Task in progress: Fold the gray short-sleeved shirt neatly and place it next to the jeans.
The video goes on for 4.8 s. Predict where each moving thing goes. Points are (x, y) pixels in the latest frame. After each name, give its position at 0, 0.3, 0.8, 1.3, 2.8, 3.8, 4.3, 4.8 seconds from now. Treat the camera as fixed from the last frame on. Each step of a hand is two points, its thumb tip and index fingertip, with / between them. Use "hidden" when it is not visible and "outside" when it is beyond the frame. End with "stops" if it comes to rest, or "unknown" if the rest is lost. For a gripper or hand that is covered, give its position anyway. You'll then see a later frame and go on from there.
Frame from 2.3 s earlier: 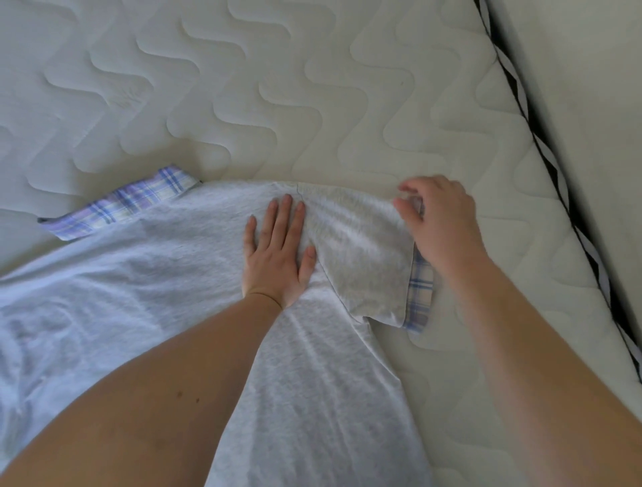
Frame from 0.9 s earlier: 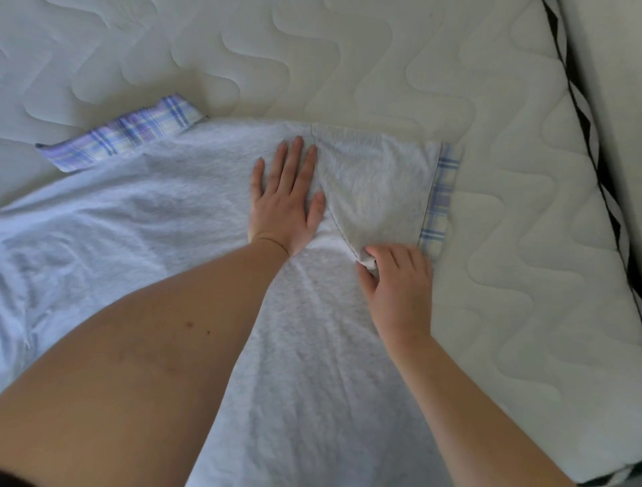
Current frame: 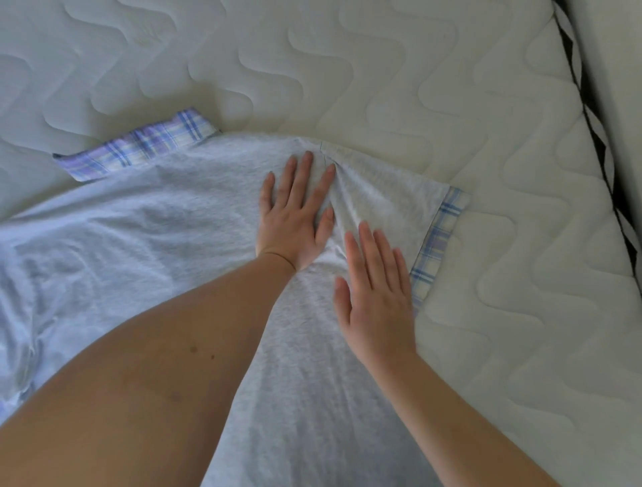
gray short-sleeved shirt with plaid trim: (181, 271) (169, 287) (169, 298) (185, 293) (176, 294) (186, 346) (148, 346) (150, 353)
left hand: (328, 206)/(324, 164) (331, 206)/(328, 165) (324, 205)/(312, 167) (323, 205)/(313, 170) (328, 203)/(316, 162) (248, 166)/(260, 129) (246, 122)/(261, 151) (216, 182)/(227, 179)
right hand: (346, 274)/(353, 233) (356, 217)/(361, 198) (299, 146)/(314, 140) (304, 129)/(322, 130) (406, 195)/(414, 182) (200, 280)/(208, 287) (156, 249)/(166, 256) (139, 274)/(151, 241)

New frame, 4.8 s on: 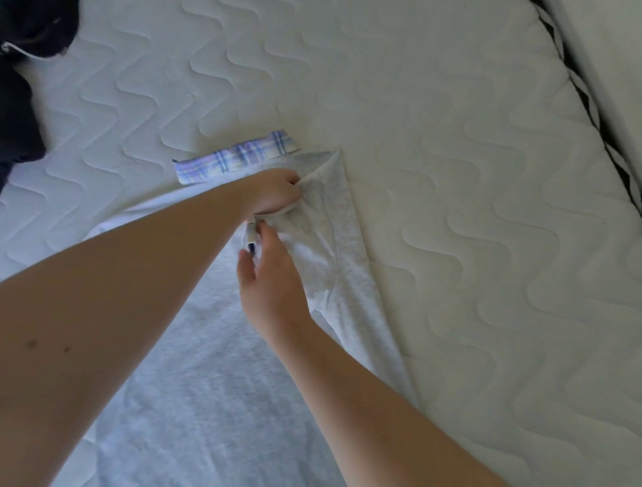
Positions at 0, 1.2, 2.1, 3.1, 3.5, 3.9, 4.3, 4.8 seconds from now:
gray short-sleeved shirt with plaid trim: (231, 326) (253, 372) (261, 394) (249, 398) (252, 409) (252, 420) (253, 413) (260, 376)
left hand: (297, 188)/(300, 189) (383, 379)/(374, 369) outside/(413, 475) outside (376, 418)/(370, 418) (359, 414)/(345, 392) (354, 382)/(336, 370) (343, 341)/(334, 328)
right hand: (243, 247)/(251, 224) outside/(451, 478) outside outside outside outside outside outside

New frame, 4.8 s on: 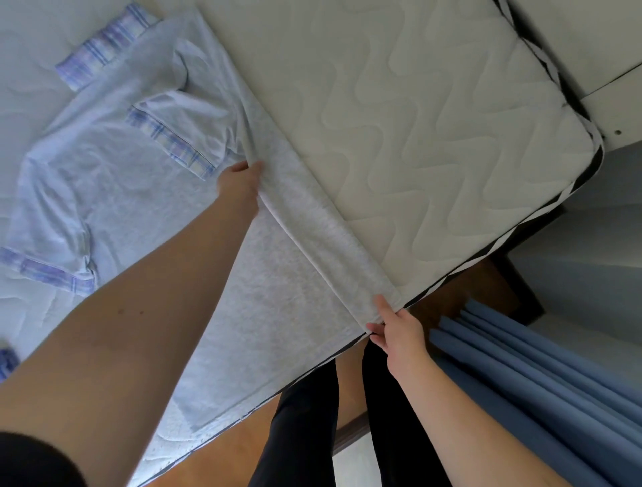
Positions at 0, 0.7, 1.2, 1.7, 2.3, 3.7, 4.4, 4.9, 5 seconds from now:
gray short-sleeved shirt with plaid trim: (201, 201) (193, 194) (204, 220) (200, 222) (181, 222) (199, 208) (211, 208) (206, 205) (206, 205)
left hand: (264, 166)/(258, 164) (266, 172)/(258, 168) (294, 221)/(289, 219) (284, 227)/(280, 233) (221, 180)/(218, 180) (185, 82)/(151, 55) (197, 28)/(189, 27) (197, 22)/(190, 16) (197, 23)/(192, 17)
right hand: (377, 295)/(375, 308) (357, 307)/(359, 320) (391, 299)/(387, 311) (358, 253)/(368, 245) (314, 205)/(314, 202) (224, 92)/(211, 88) (224, 60)/(234, 60) (219, 71)/(238, 74) (229, 77)/(246, 78)

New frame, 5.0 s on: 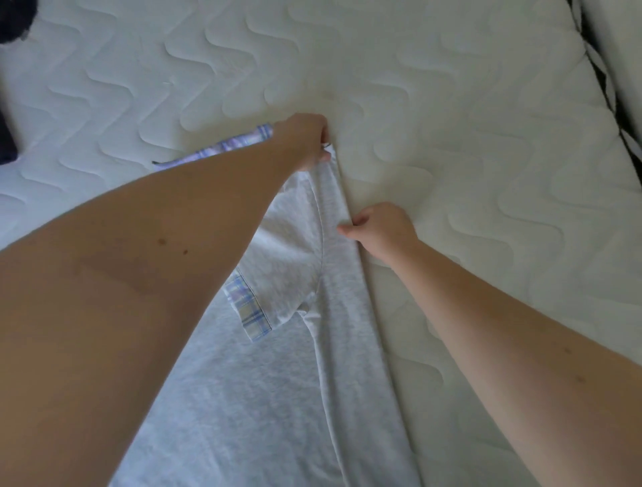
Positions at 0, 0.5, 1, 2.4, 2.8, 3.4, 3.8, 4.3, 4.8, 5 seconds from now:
gray short-sleeved shirt with plaid trim: (256, 362) (261, 367) (261, 406) (244, 399) (233, 392) (219, 393) (233, 359) (202, 364) (190, 382) (215, 378)
left hand: (324, 152)/(320, 141) (361, 266)/(373, 253) (374, 353)/(384, 343) outside/(370, 470) (242, 418)/(254, 407) (52, 369)/(36, 350) (44, 315)/(15, 319) (41, 299)/(29, 300) (104, 305)/(116, 289) (104, 270)/(116, 244)
right hand: (337, 226)/(358, 238) (362, 322)/(383, 334) (381, 406)/(400, 425) outside (299, 429)/(289, 416) (147, 333)/(159, 299) (118, 257)/(132, 247) (163, 225)/(163, 214) (139, 217)/(150, 242) (169, 270)/(185, 267)

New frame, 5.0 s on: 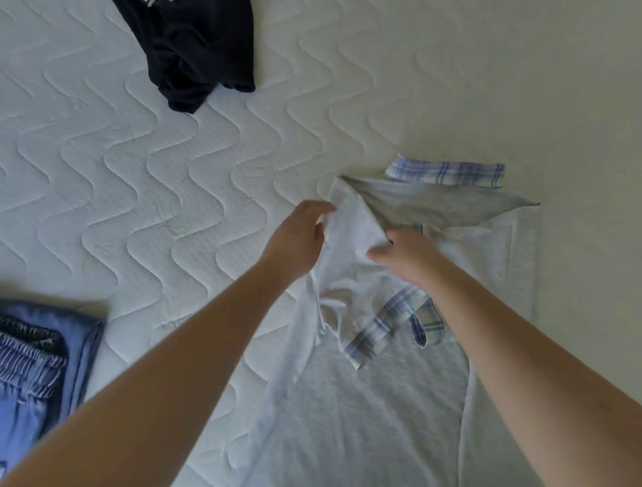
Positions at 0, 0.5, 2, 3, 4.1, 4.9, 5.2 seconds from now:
gray short-sleeved shirt with plaid trim: (391, 367) (403, 364) (420, 362) (419, 383) (437, 407) (429, 392) (425, 390)
left hand: (315, 227)/(332, 208) (348, 206)/(344, 190) (361, 191)/(360, 176) (352, 302)/(326, 296) outside/(337, 469) outside outside
right hand: (368, 250)/(376, 253) (384, 272)/(408, 281) (433, 286)/(435, 280) (442, 321)/(444, 326) (348, 382)/(341, 377) outside outside

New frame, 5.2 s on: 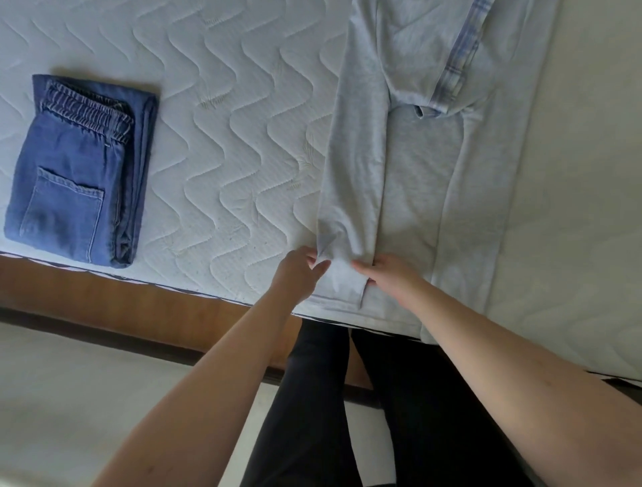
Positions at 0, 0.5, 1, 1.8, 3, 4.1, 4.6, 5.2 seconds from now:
gray short-sleeved shirt with plaid trim: (416, 141) (420, 145) (422, 150) (416, 144) (419, 146) (426, 150) (425, 132) (427, 131)
left hand: (327, 261)/(315, 255) (322, 248)/(317, 268) (313, 283)/(304, 289) (307, 254)/(309, 263) (318, 224)/(306, 217) (352, 62)/(348, 65) outside outside
right hand: (349, 262)/(353, 262) (352, 280)/(355, 288) (343, 300)/(346, 304) (345, 286)/(356, 295) (366, 204)/(373, 225) (391, 104)/(392, 133) outside (408, 1)/(421, 0)

